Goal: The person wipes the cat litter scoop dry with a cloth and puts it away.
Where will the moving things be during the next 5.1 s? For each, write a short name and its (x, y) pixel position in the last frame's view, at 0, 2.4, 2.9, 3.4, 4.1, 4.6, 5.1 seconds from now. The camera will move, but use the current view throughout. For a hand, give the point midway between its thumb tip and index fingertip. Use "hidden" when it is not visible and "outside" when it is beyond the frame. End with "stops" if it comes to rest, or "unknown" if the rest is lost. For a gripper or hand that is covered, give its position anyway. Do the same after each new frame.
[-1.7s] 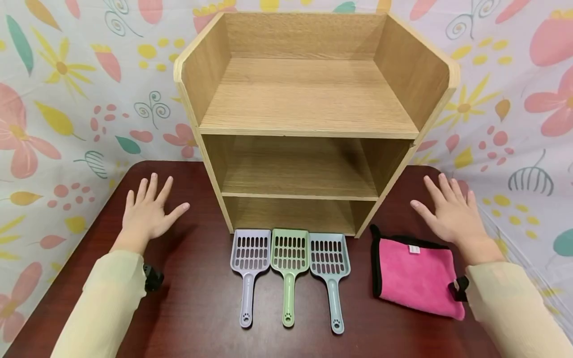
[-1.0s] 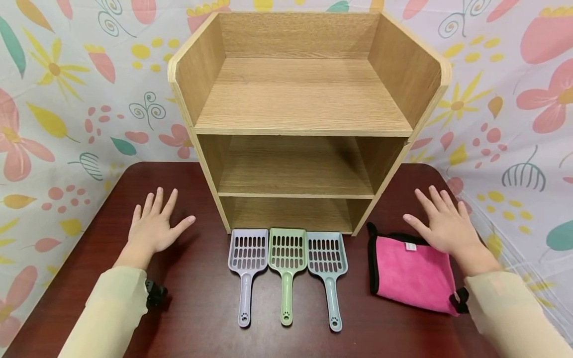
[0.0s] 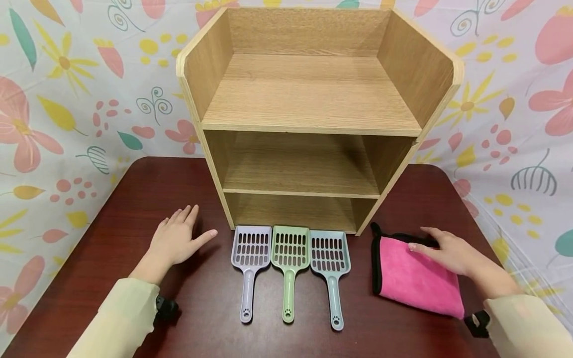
lavender litter scoop: (251, 260) (244, 246) (243, 242) (253, 237) (299, 250) (286, 254) (291, 249)
pink cloth with black trim: (417, 274) hidden hidden (401, 261) (362, 249) (322, 249) (323, 243)
left hand: (215, 218) (242, 261) (232, 257) (238, 251) (280, 258) (288, 255) (287, 251)

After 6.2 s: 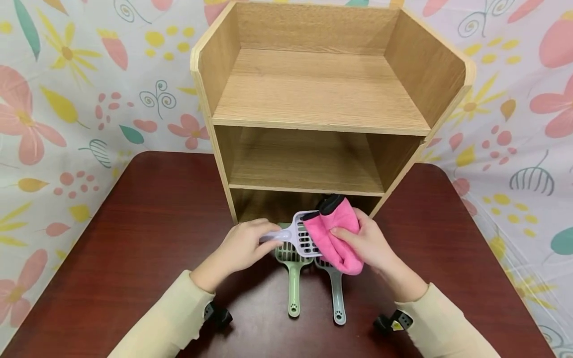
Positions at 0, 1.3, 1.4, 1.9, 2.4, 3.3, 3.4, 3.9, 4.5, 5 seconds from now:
lavender litter scoop: (303, 235) (312, 247) (312, 248) (315, 257) (311, 249) (309, 236) (309, 236) (308, 233) (313, 227) (316, 223)
pink cloth with black trim: (336, 233) (334, 233) (330, 234) (331, 241) (341, 237) (346, 233) (347, 234) (347, 240) (344, 240) (340, 241)
left hand: (291, 239) (298, 239) (300, 240) (303, 245) (296, 243) (294, 236) (295, 235) (295, 234) (299, 234) (308, 239)
right hand: (344, 222) (330, 223) (328, 223) (325, 231) (341, 228) (351, 223) (352, 223) (354, 227) (356, 226) (341, 229)

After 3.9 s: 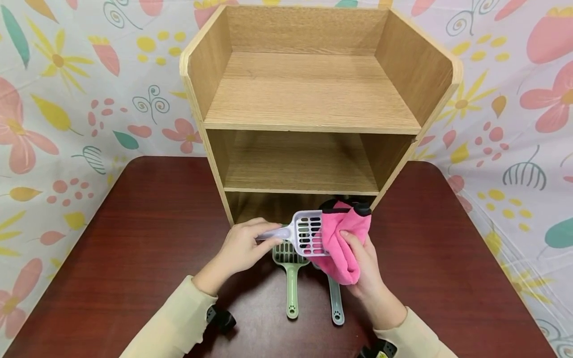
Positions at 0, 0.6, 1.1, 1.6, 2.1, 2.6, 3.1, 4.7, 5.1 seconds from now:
lavender litter scoop: (304, 234) (309, 228) (312, 223) (318, 225) (313, 233) (310, 235) (311, 241) (313, 251) (314, 251)
pink cloth with black trim: (343, 240) (340, 240) (336, 241) (343, 240) (350, 238) (352, 234) (355, 231) (343, 238) (344, 239)
left hand: (291, 235) (296, 235) (304, 240) (306, 243) (300, 245) (294, 244) (293, 247) (296, 252) (296, 251)
right hand: (350, 226) (351, 226) (337, 229) (344, 229) (350, 228) (352, 229) (352, 227) (340, 240) (343, 238)

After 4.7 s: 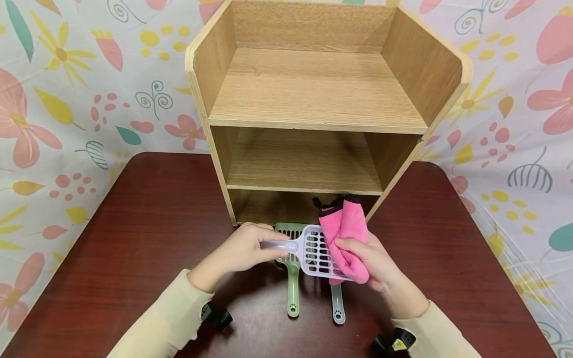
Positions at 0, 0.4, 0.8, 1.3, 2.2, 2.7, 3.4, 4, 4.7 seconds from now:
lavender litter scoop: (315, 250) (316, 250) (322, 249) (319, 249) (314, 247) (313, 241) (311, 238) (316, 248) (308, 236)
left hand: (298, 250) (299, 249) (302, 248) (301, 247) (293, 245) (296, 240) (294, 240) (299, 249) (292, 239)

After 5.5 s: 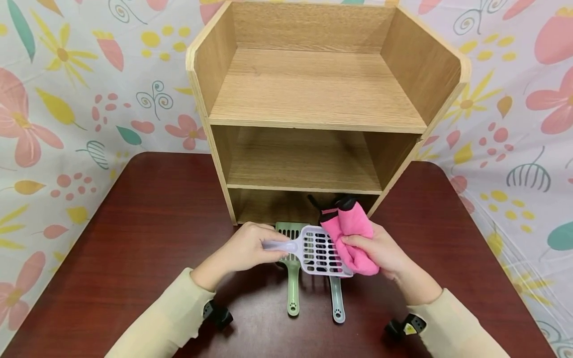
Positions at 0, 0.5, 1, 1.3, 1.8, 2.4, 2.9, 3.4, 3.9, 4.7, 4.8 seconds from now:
lavender litter scoop: (316, 250) (319, 261) (323, 263) (322, 264) (314, 251) (310, 250) (311, 248) stops
pink cloth with black trim: (350, 237) (340, 239) (330, 238) (325, 240) (347, 236) (330, 244) (341, 250) (335, 249) (349, 248) stops
right hand: (350, 236) (340, 240) (335, 238) (332, 236) (352, 234) (332, 250) (340, 249) (336, 250) (343, 248) (327, 253) (329, 252)

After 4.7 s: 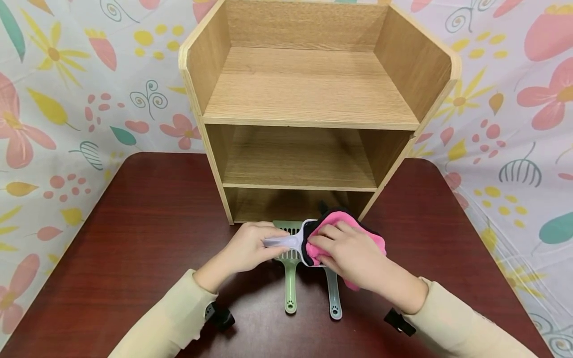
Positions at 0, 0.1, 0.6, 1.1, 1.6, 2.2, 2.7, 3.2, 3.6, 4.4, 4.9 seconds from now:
lavender litter scoop: (305, 243) (305, 243) (307, 239) (313, 233) (321, 237) (317, 241) (313, 235) (313, 222) (317, 222) (322, 223) (320, 226)
pink cloth with black trim: (340, 246) (342, 246) (348, 241) (356, 249) (350, 254) (346, 258) (350, 250) (346, 246) (347, 248) (335, 250) (341, 246)
left hand: (299, 244) (299, 244) (291, 240) (291, 238) (294, 241) (294, 244) (291, 239) (293, 234) (299, 234) (310, 244) (306, 244)
right hand: (323, 251) (325, 250) (342, 242) (361, 219) (367, 213) (347, 233) (357, 222) (369, 212) (374, 221) (347, 229) (359, 226)

